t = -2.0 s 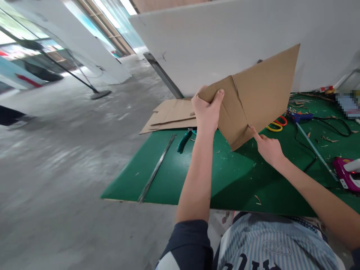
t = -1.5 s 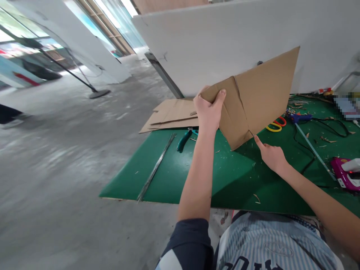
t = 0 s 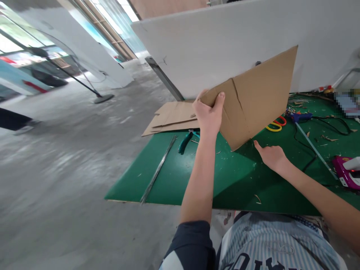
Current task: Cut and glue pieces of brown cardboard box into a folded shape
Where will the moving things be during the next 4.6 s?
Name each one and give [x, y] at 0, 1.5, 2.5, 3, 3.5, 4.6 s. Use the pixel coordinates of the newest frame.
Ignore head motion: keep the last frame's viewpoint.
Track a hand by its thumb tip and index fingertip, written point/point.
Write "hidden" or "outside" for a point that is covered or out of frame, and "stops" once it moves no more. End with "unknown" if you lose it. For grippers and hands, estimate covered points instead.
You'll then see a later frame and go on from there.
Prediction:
large brown cardboard sheet: [261, 96] hidden [262, 99] [260, 85] [276, 111] [280, 105]
narrow brown cardboard strip: [231, 116] hidden [247, 128] [236, 103] [246, 118] [250, 119]
utility knife: [254, 140] [278, 133] [277, 134] [335, 108] [315, 111] [271, 123]
right hand: [267, 154]/[256, 141] [272, 140]/[274, 140] [266, 145]/[272, 141] [315, 118]/[323, 119] [295, 118]/[305, 116] [267, 127]/[271, 124]

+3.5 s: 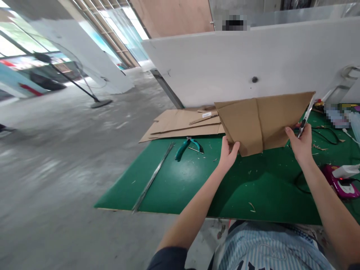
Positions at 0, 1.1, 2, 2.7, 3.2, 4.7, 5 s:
large brown cardboard sheet: [269, 121] [273, 116] [268, 117] [266, 123] [243, 108] [218, 144] [214, 147]
narrow brown cardboard strip: [242, 127] [246, 129] [251, 122] [244, 130] hidden hidden hidden
utility knife: [304, 122] [265, 133] [276, 117] [254, 105] [286, 84] [286, 114] [279, 120]
left hand: [238, 141]/[234, 139] [246, 144]/[243, 138] [245, 141]/[242, 134] [248, 146]/[244, 146] unknown
right hand: [287, 128]/[295, 126] [260, 137]/[265, 134] [277, 129]/[273, 126] [253, 111]/[253, 100] [283, 98]/[285, 77] [296, 129]/[287, 115] [288, 133]/[280, 119]

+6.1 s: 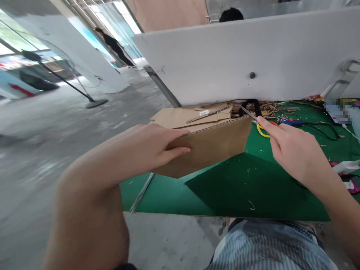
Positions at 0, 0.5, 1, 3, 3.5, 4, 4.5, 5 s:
large brown cardboard sheet: [211, 147] [210, 146] [213, 144] [256, 157] [235, 144] [229, 124] [232, 138] [229, 140]
utility knife: [254, 119] [262, 118] [277, 110] [280, 90] [273, 66] [279, 79] [273, 104] [271, 98]
left hand: [187, 148]/[176, 153] [187, 147]/[175, 152] [188, 148]/[177, 152] [228, 134]/[232, 121] [281, 103]/[270, 81] [231, 102]/[242, 98] [249, 101]/[244, 110] [247, 101]/[245, 108]
right hand: [274, 136]/[260, 118] [280, 138]/[267, 119] [287, 127]/[277, 111] [267, 108]/[266, 108] [250, 83]/[261, 75] [271, 87]/[271, 86] [278, 130]/[276, 105] [279, 120]/[273, 98]

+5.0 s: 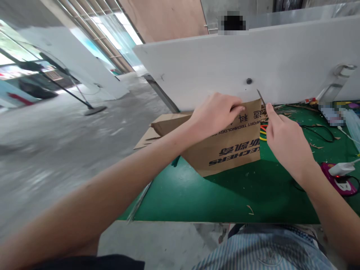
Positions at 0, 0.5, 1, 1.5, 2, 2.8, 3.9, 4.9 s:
large brown cardboard sheet: [226, 146] [225, 146] [225, 146] [224, 145] [225, 146] [222, 146] [257, 110] [258, 131]
utility knife: [265, 104] [264, 103] [263, 103] [276, 95] [263, 90] [274, 84] [305, 110] [271, 122]
left hand: [243, 108]/[241, 114] [242, 108]/[241, 114] [242, 108]/[240, 116] [243, 110]/[240, 116] [243, 110]/[238, 118] [242, 108]/[237, 116] [279, 158]/[273, 133] [231, 149]/[221, 145]
right hand: [273, 125]/[267, 105] [271, 124]/[267, 104] [271, 126]/[266, 105] [269, 106]/[270, 89] [264, 99]/[260, 90] [270, 97]/[268, 94] [282, 115]/[283, 113] [264, 128]/[262, 126]

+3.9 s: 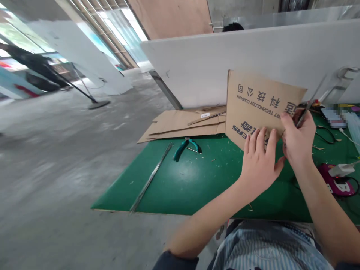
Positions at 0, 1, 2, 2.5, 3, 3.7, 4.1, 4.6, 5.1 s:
large brown cardboard sheet: [260, 109] [259, 130] [258, 123] [255, 123] [252, 122] [250, 123] stops
narrow brown cardboard strip: hidden [231, 135] [234, 127] stops
utility knife: [307, 110] [273, 121] [272, 132] [253, 104] [252, 100] [250, 101] [249, 100] [248, 100] [249, 106]
left hand: [279, 157]/[275, 132] [232, 147]/[222, 143] [242, 140]/[237, 136] [242, 141]/[237, 138] [225, 114]/[226, 97] [232, 106]/[233, 102] stops
right hand: [284, 115]/[285, 112] [266, 127]/[264, 125] [269, 142]/[265, 134] [257, 126]/[252, 103] [258, 125]/[252, 102] [258, 128]/[252, 103] [257, 127]/[252, 102] [258, 129]/[249, 101] [258, 133]/[250, 109]

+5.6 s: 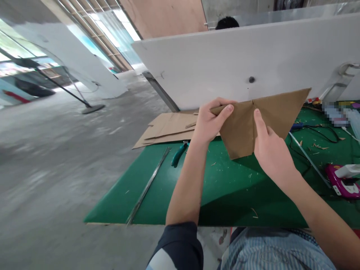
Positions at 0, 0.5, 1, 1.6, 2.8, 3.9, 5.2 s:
large brown cardboard sheet: [256, 124] [254, 124] [253, 125] [254, 124] [260, 121] [250, 106] [247, 169]
narrow brown cardboard strip: [237, 131] [238, 131] [237, 132] [239, 131] hidden [213, 163] [213, 163]
utility knife: [255, 109] [253, 102] [254, 102] [255, 108] [260, 102] [268, 116] [287, 154]
right hand: [262, 137]/[256, 110] [261, 132]/[255, 105] [261, 133]/[255, 106] [262, 138]/[256, 113] [263, 125]/[261, 103] [276, 132]/[265, 107] [267, 149]/[258, 125]

